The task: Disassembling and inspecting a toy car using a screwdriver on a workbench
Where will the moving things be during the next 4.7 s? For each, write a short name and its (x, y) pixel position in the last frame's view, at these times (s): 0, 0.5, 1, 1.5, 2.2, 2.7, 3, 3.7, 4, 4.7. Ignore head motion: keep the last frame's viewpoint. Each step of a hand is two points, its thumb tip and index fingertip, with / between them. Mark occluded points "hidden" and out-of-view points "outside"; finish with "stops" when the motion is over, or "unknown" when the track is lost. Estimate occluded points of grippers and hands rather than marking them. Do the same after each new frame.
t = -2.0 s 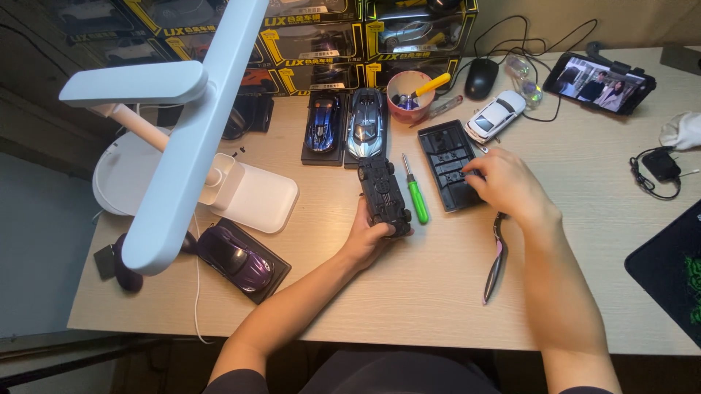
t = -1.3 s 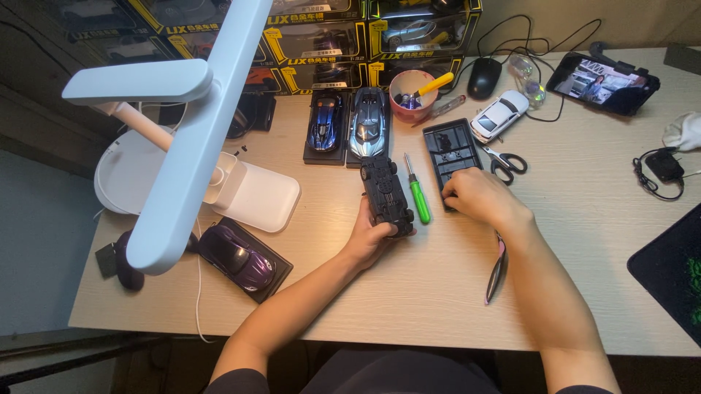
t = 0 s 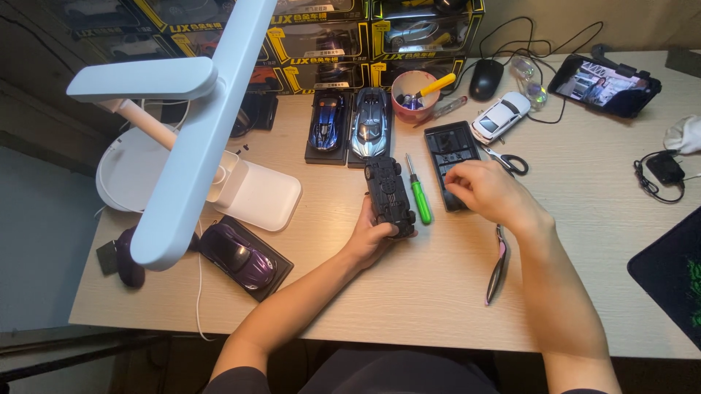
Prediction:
left hand: (399, 230)/(388, 198) (403, 236)/(391, 200) (406, 245)/(394, 206) stops
right hand: (448, 186)/(450, 184) (416, 200)/(410, 198) stops

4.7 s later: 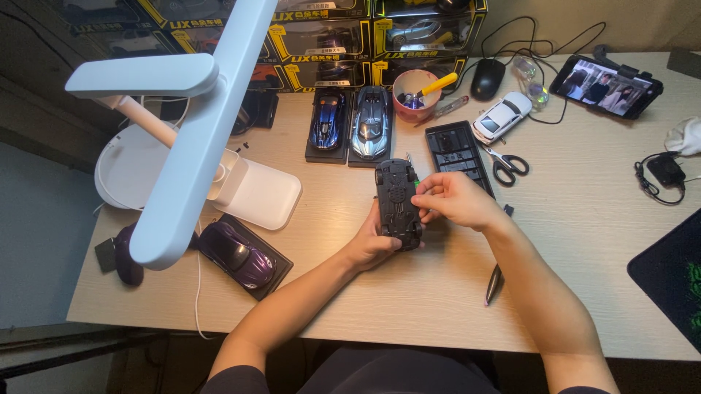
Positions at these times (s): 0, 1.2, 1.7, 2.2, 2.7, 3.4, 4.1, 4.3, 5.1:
toy car with black chassis: (398, 205) (372, 197) (373, 196) (374, 196) (375, 196) (383, 198) stops
green-handled screwdriver: (417, 185) (418, 187) (434, 184) (425, 187) (446, 187) (435, 182) (433, 185) stops
left hand: (406, 246)/(399, 199) (363, 190)/(394, 189) (370, 194)/(396, 189) (372, 193)/(396, 187) (373, 195)/(396, 188) (387, 200)/(388, 191) stops
right hand: (414, 202)/(415, 199) (409, 217)/(419, 208) (411, 215)/(428, 207) (423, 206)/(430, 197) (447, 191)/(451, 177) (443, 184)/(446, 171) (440, 185)/(443, 172) stops

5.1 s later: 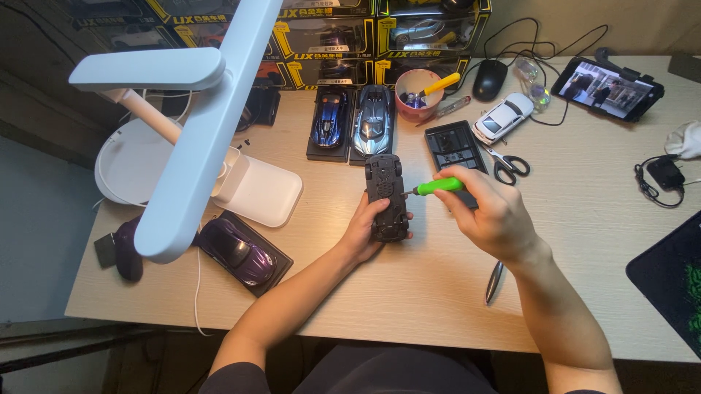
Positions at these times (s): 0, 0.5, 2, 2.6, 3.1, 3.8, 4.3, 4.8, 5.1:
right hand: (439, 188)/(441, 174) (439, 195)/(460, 188) (452, 192)/(480, 195) (444, 195)/(468, 189) (453, 192)/(473, 189) (452, 192)/(472, 180) (455, 193)/(476, 183) (441, 198)/(474, 191) (445, 193)/(479, 194)

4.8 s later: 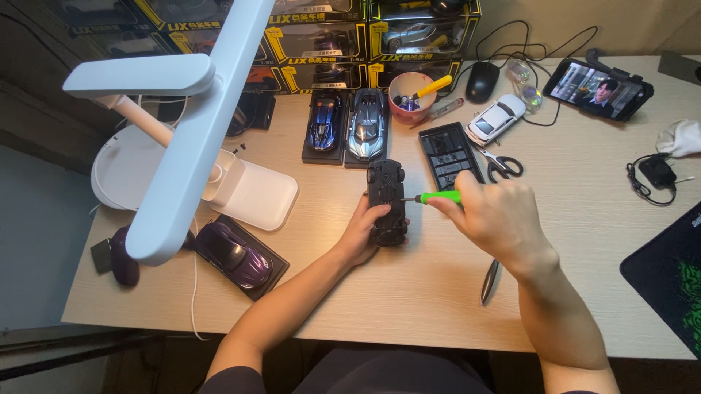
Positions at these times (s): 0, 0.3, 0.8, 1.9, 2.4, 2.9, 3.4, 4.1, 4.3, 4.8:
right hand: (434, 199)/(467, 192) (438, 194)/(472, 195) (439, 193)/(460, 182) (438, 196)/(469, 192) (445, 190)/(468, 182) (442, 194)/(473, 193) (439, 201)/(465, 189) (445, 188)/(476, 194) (445, 193)/(461, 180) (444, 198)/(462, 187)

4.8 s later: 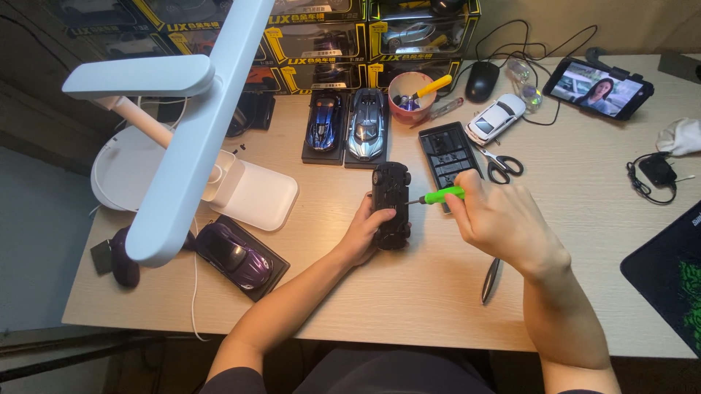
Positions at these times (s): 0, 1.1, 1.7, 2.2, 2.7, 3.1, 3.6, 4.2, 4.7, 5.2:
green-handled screwdriver: (437, 197) (449, 181) (408, 204) stops
left hand: (398, 214)/(394, 199) (388, 202)/(386, 196) (381, 195)/(381, 194) stops
right hand: (445, 198)/(463, 187) (455, 179)/(481, 183) (410, 234)/(410, 219) (450, 211)/(455, 193) (445, 211)/(449, 202) (450, 209)/(458, 206) stops

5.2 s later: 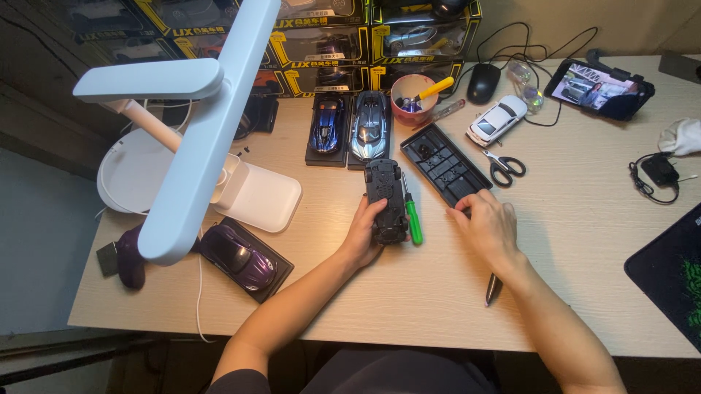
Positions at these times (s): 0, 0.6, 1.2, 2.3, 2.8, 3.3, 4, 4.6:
left hand: (387, 197)/(386, 196) (387, 196)/(386, 197) (388, 196)/(386, 196) (387, 197)/(386, 198) (387, 197)/(386, 197) (387, 197)/(386, 197) (382, 196)/(390, 194) (393, 218)/(402, 201)
right hand: (452, 212)/(462, 211) (451, 209)/(458, 203) (453, 210)/(459, 207) (455, 213)/(464, 211) (452, 212)/(462, 211) (452, 212)/(462, 211) (453, 204)/(447, 204) (445, 215)/(449, 212)

